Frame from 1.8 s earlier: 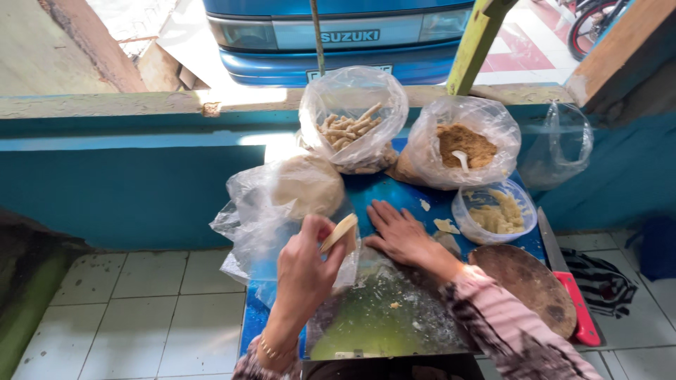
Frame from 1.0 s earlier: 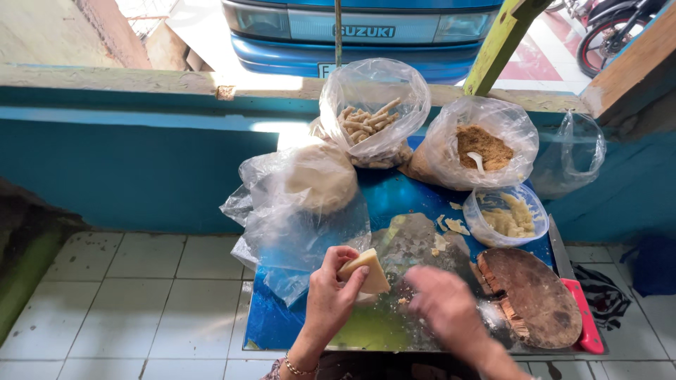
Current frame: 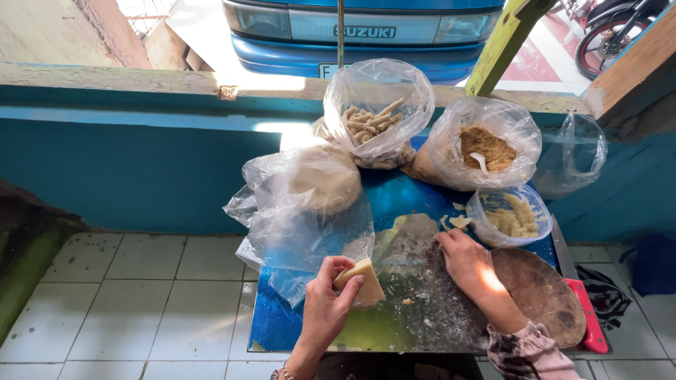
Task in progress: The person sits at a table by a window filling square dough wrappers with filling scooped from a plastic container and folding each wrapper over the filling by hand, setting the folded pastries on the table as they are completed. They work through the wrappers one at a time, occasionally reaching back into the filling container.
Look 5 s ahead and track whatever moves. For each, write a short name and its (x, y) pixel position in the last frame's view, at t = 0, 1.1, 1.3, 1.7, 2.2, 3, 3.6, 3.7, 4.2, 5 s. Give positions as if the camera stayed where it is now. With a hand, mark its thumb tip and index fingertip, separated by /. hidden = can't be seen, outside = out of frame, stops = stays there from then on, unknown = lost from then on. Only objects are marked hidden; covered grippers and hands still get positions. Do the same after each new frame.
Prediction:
stack of dough wrappers: (361, 282) (398, 264) (402, 259) (395, 271) (362, 263) (388, 269) (392, 274) (393, 279) (353, 272) (357, 275)
thin dough wrapper: hidden hidden hidden (412, 275) (400, 264) stops
thin dough wrapper: hidden hidden hidden hidden hidden hidden (404, 283) (404, 287) (397, 271) (398, 270)
left hand: (360, 276)/(351, 265) (399, 283)/(392, 248) (405, 278)/(394, 246) (391, 284)/(385, 250) (357, 272)/(344, 243) (384, 289)/(376, 249) (397, 289)/(389, 255) (390, 291)/(386, 257) (349, 280)/(336, 252) (354, 283)/(344, 257)
right hand: (446, 246)/(440, 239) (414, 278)/(412, 265) (416, 270)/(416, 262) (421, 264)/(415, 264) (417, 271)/(408, 260) (399, 290)/(400, 276) (411, 281)/(410, 278) (414, 275)/(409, 275) (411, 279)/(405, 272) (405, 287)/(405, 279)

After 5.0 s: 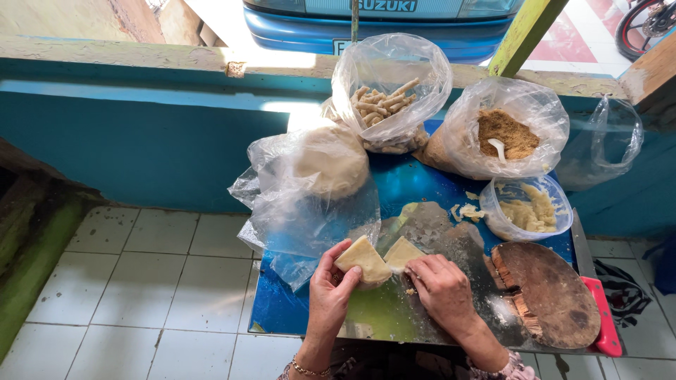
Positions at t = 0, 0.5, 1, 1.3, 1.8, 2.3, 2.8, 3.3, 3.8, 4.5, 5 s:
stack of dough wrappers: (362, 261) (369, 264) (368, 264) (361, 261) (363, 261) (368, 264) (375, 267) (393, 269) (391, 283) (359, 279) (390, 285)
left hand: (359, 269)/(350, 242) (364, 272)/(357, 244) (363, 271)/(356, 245) (356, 267)/(348, 240) (357, 268)/(350, 241) (363, 270)/(357, 242) (370, 274)/(364, 248) (387, 287)/(384, 254) (391, 291)/(386, 264) (354, 283)/(346, 258) (390, 305)/(381, 266)
right hand: (410, 275)/(411, 267) (411, 281)/(408, 267) (432, 314)/(411, 288) (438, 293)/(416, 277) (523, 249)/(521, 221) (495, 174)/(502, 157) (482, 197)/(481, 199) (402, 291)/(404, 278) (429, 274)/(421, 272) (413, 302)/(408, 284) (401, 305)/(401, 293)

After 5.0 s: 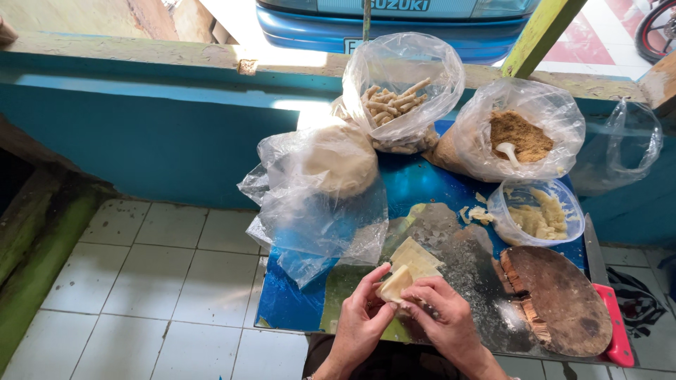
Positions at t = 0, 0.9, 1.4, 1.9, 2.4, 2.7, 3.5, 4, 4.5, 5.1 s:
stack of dough wrappers: (395, 285) (372, 292) (361, 285) (398, 289) (401, 293) (401, 291) (402, 303) (382, 300) (352, 288) (346, 285)
thin dough wrapper: hidden (443, 285) (417, 294) hidden hidden hidden hidden (416, 288) stops
thin dough wrapper: hidden hidden hidden hidden hidden hidden (418, 307) (430, 296) (443, 290) (414, 309)
left hand: (395, 305)/(387, 266) (364, 295)/(360, 268) (353, 289)/(349, 264) (394, 306)/(391, 272) (397, 310)/(393, 271) (395, 308)/(395, 269) (400, 308)/(394, 274) (375, 302)/(370, 274) (333, 283)/(330, 263) (407, 307)/(410, 304)
right hand: (406, 306)/(406, 294) (453, 278)/(446, 270) (420, 323)/(414, 301) (409, 313)/(411, 298) (413, 310)/(411, 298) (409, 308)/(411, 294) (424, 306)/(418, 301) (450, 289)/(439, 278) (458, 287)/(448, 275) (420, 313)/(425, 297)

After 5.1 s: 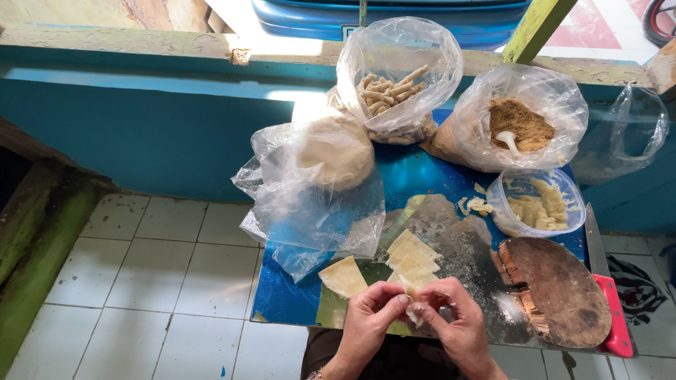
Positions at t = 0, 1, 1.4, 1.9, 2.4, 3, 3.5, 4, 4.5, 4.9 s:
thin dough wrapper: (412, 301) (420, 306) (412, 297) (419, 316) (417, 316) (416, 310) (421, 299) (421, 292) (415, 308) (416, 309)
left hand: (405, 299)/(408, 296) (403, 303)/(406, 303) (407, 307)/(410, 304) (405, 302)/(402, 301) (403, 298)/(401, 304) (412, 304)/(396, 289) (425, 321)/(406, 294) (412, 310)/(403, 306) (416, 316)/(411, 309) (416, 317)/(412, 313)
right hand: (418, 304)/(423, 289) (439, 288)/(432, 277) (420, 309)/(421, 296) (432, 303)/(419, 301) (428, 301)/(420, 300) (430, 300)/(425, 298) (443, 288)/(430, 289) (447, 291)/(437, 276) (424, 306)/(419, 303) (425, 307)/(421, 308)

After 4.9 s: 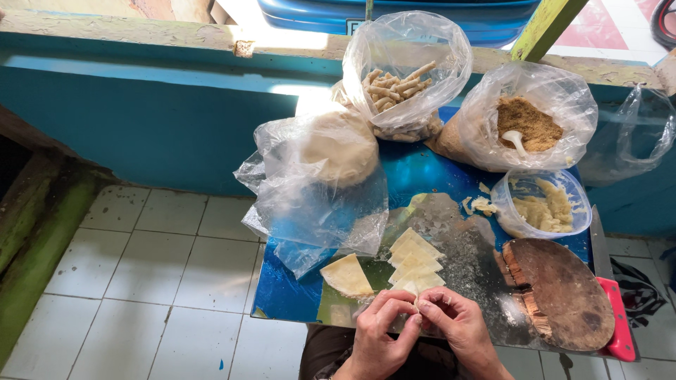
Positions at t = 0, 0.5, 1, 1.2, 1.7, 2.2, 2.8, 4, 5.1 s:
left hand: (417, 316)/(412, 312) (410, 307)/(403, 300) (410, 307)/(402, 290) (409, 305)/(400, 293) (413, 304)/(401, 288) (405, 302)/(405, 303) (408, 303)/(405, 293) (403, 301)/(404, 297) (399, 306)/(402, 299)
right hand: (425, 306)/(421, 307) (420, 313)/(420, 308) (422, 310)/(419, 307) (421, 312)/(419, 308) (415, 319)/(418, 312) (436, 311)/(431, 307) (428, 307)/(433, 299) (497, 223)/(508, 208) (468, 259)/(468, 242)

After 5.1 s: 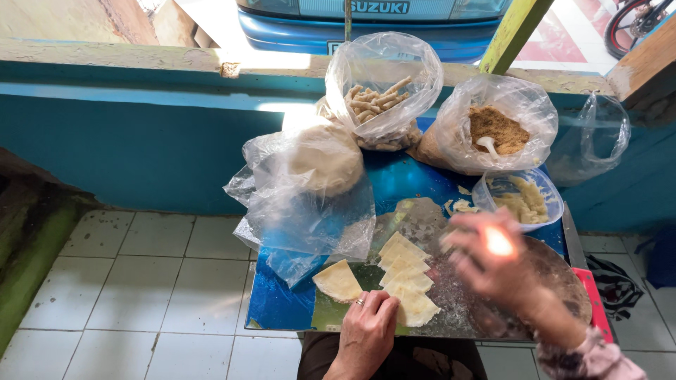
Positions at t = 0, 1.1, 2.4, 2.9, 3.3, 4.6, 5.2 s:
small white plastic spoon: (488, 145) (488, 145) (488, 145) (488, 145) (488, 145) (491, 143) (439, 278)
right hand: (455, 260)/(454, 243) (432, 250)/(395, 238) (439, 308)/(408, 285) (438, 247)/(397, 236) (481, 217)/(494, 186) (494, 134)/(486, 138) (455, 276)/(454, 269)

